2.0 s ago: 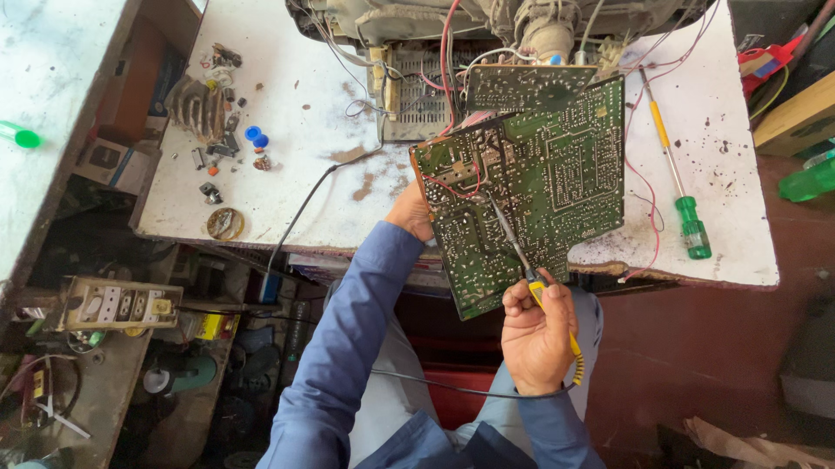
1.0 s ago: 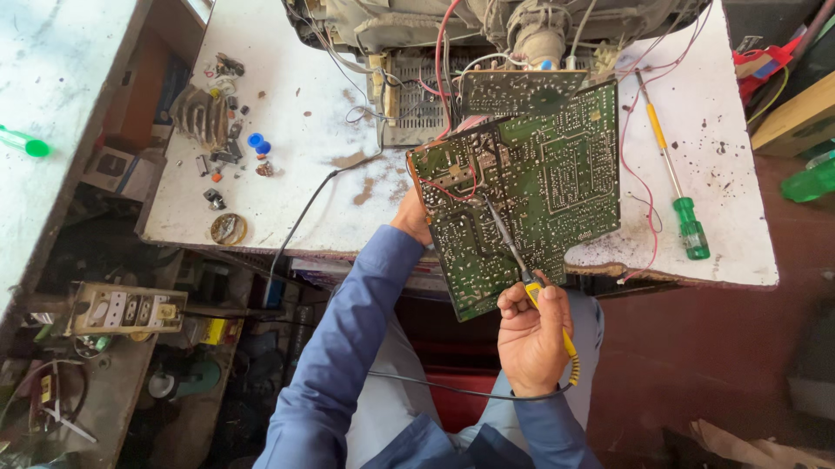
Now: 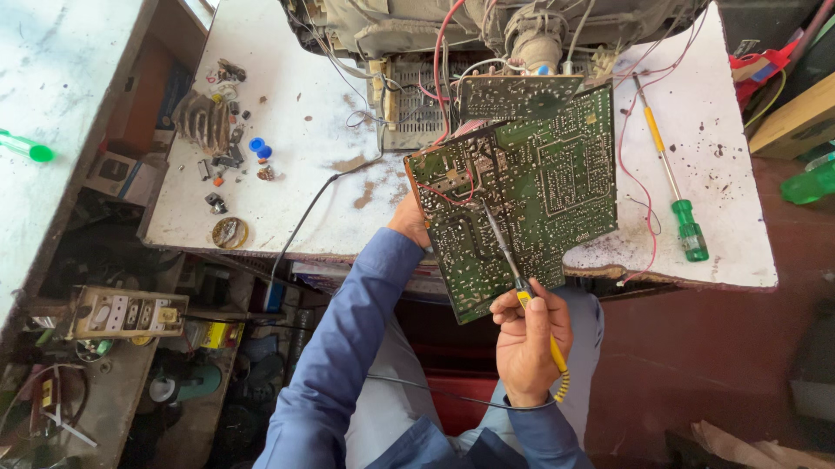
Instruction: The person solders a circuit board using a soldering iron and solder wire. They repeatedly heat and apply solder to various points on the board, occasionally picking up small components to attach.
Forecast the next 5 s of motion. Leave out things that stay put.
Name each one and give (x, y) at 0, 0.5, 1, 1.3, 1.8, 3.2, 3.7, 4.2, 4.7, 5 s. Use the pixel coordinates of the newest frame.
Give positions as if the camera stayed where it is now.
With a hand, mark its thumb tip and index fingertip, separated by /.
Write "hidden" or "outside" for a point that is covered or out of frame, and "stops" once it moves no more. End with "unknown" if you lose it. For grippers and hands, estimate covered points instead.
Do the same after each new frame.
yellow-handled soldering iron: (524, 297) (526, 297) (529, 288) (528, 288) (515, 293) (522, 292) (534, 288) (543, 285) (557, 274) (554, 274)
right hand: (539, 304)/(532, 283) (533, 310)/(536, 286) (541, 300)/(540, 277) (540, 300)/(538, 279) (530, 301)/(522, 283) (519, 304)/(528, 283) (534, 301)/(542, 279) (542, 295)/(548, 275) (558, 284)/(564, 264) (555, 288)/(563, 266)

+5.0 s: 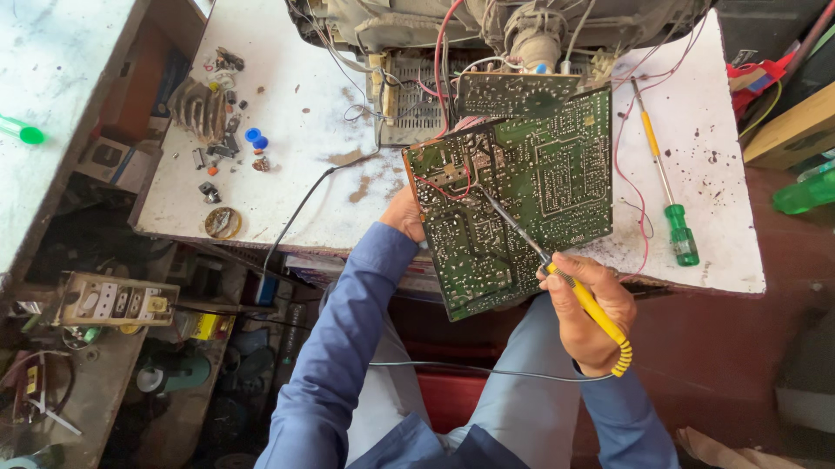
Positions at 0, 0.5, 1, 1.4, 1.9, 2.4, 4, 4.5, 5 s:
yellow-handled soldering iron: (552, 268) (547, 274) (543, 276) (535, 279) (536, 280) (528, 284) hidden hidden hidden
left hand: (447, 173)/(461, 178) (445, 173)/(460, 177) (445, 174)/(460, 178) (446, 176)/(458, 178) (449, 178)/(461, 177) (450, 179)/(464, 176) outside unknown
right hand: (552, 282)/(560, 261) (545, 286)/(553, 265) (542, 287)/(548, 267) (534, 288)/(542, 269) (536, 289)/(543, 269) (528, 294)/(537, 275) (316, 238)/(305, 274) unknown

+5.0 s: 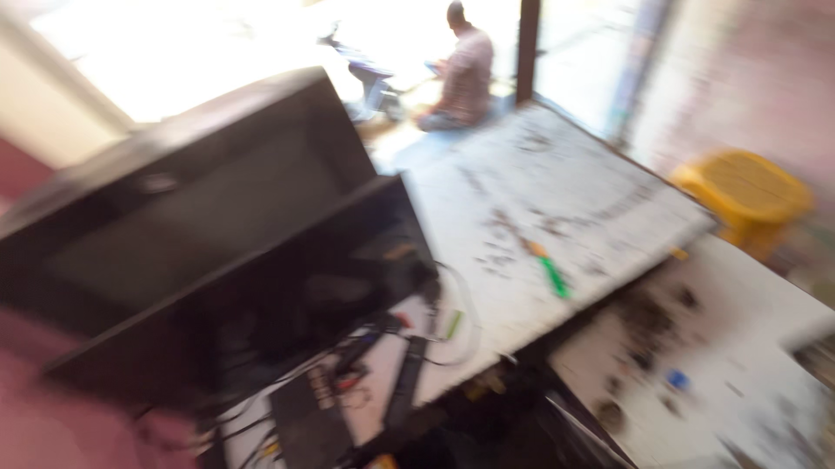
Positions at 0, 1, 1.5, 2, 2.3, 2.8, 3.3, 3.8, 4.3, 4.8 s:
left hand: (352, 201)/(343, 201) outside outside outside outside outside outside outside outside outside

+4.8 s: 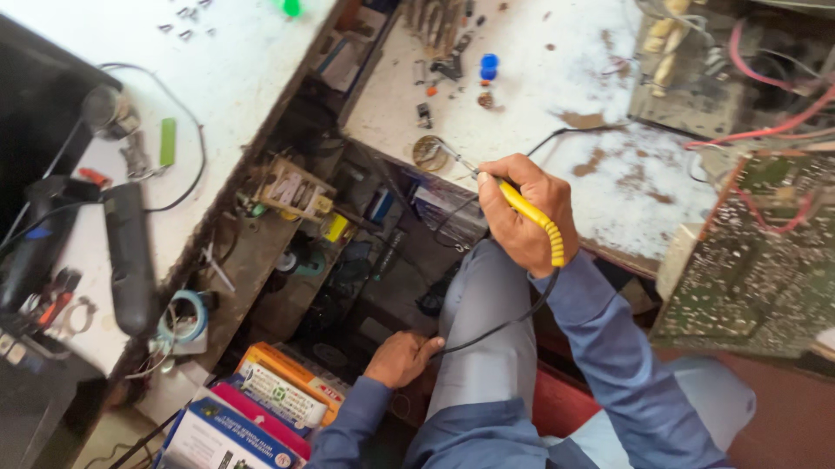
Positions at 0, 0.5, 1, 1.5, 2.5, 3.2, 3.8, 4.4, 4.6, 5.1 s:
yellow-handled soldering iron: (498, 186) outside outside outside outside outside outside outside outside outside
large green circuit board: (776, 254) (776, 254) (790, 233) (781, 233) (760, 236) stops
left hand: (440, 343)/(422, 359) (572, 267)/(600, 246) (685, 199)/(717, 179) (703, 185)/(730, 200) (701, 184)/(705, 190) (696, 180)/(700, 190) (697, 181)/(708, 186) stops
right hand: (488, 179)/(486, 173) outside outside outside outside outside outside outside outside outside

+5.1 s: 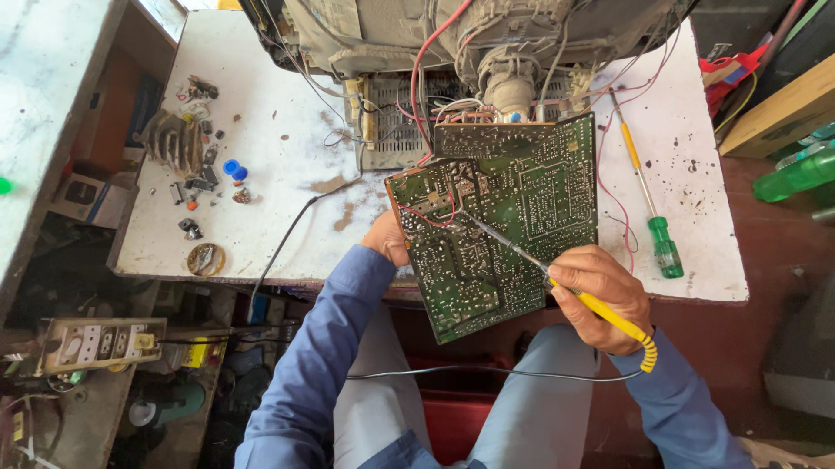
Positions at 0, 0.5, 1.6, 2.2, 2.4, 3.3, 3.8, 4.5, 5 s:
yellow-handled soldering iron: (555, 279) (550, 284) (542, 291) (544, 291) (542, 291) (541, 291) (534, 293) stops
right hand: (553, 285)/(555, 268) (550, 291)/(552, 275) (541, 296)/(545, 280) (542, 297)/(546, 280) (541, 298)/(545, 279) (541, 299)/(544, 281) (533, 300)/(536, 284) stops

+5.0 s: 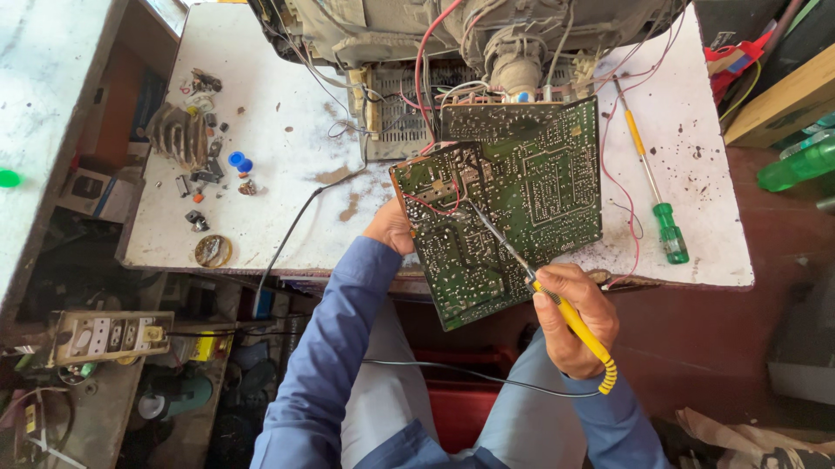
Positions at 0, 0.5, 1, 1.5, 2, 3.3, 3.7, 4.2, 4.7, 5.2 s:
yellow-handled soldering iron: (539, 284) (539, 286) (537, 285) (536, 288) (535, 288) (524, 286) stops
right hand: (539, 295)/(543, 274) (539, 294)/(545, 274) (536, 294)/(543, 276) (538, 297)/(543, 277) (538, 298)/(544, 278) (525, 295)/(533, 277) stops

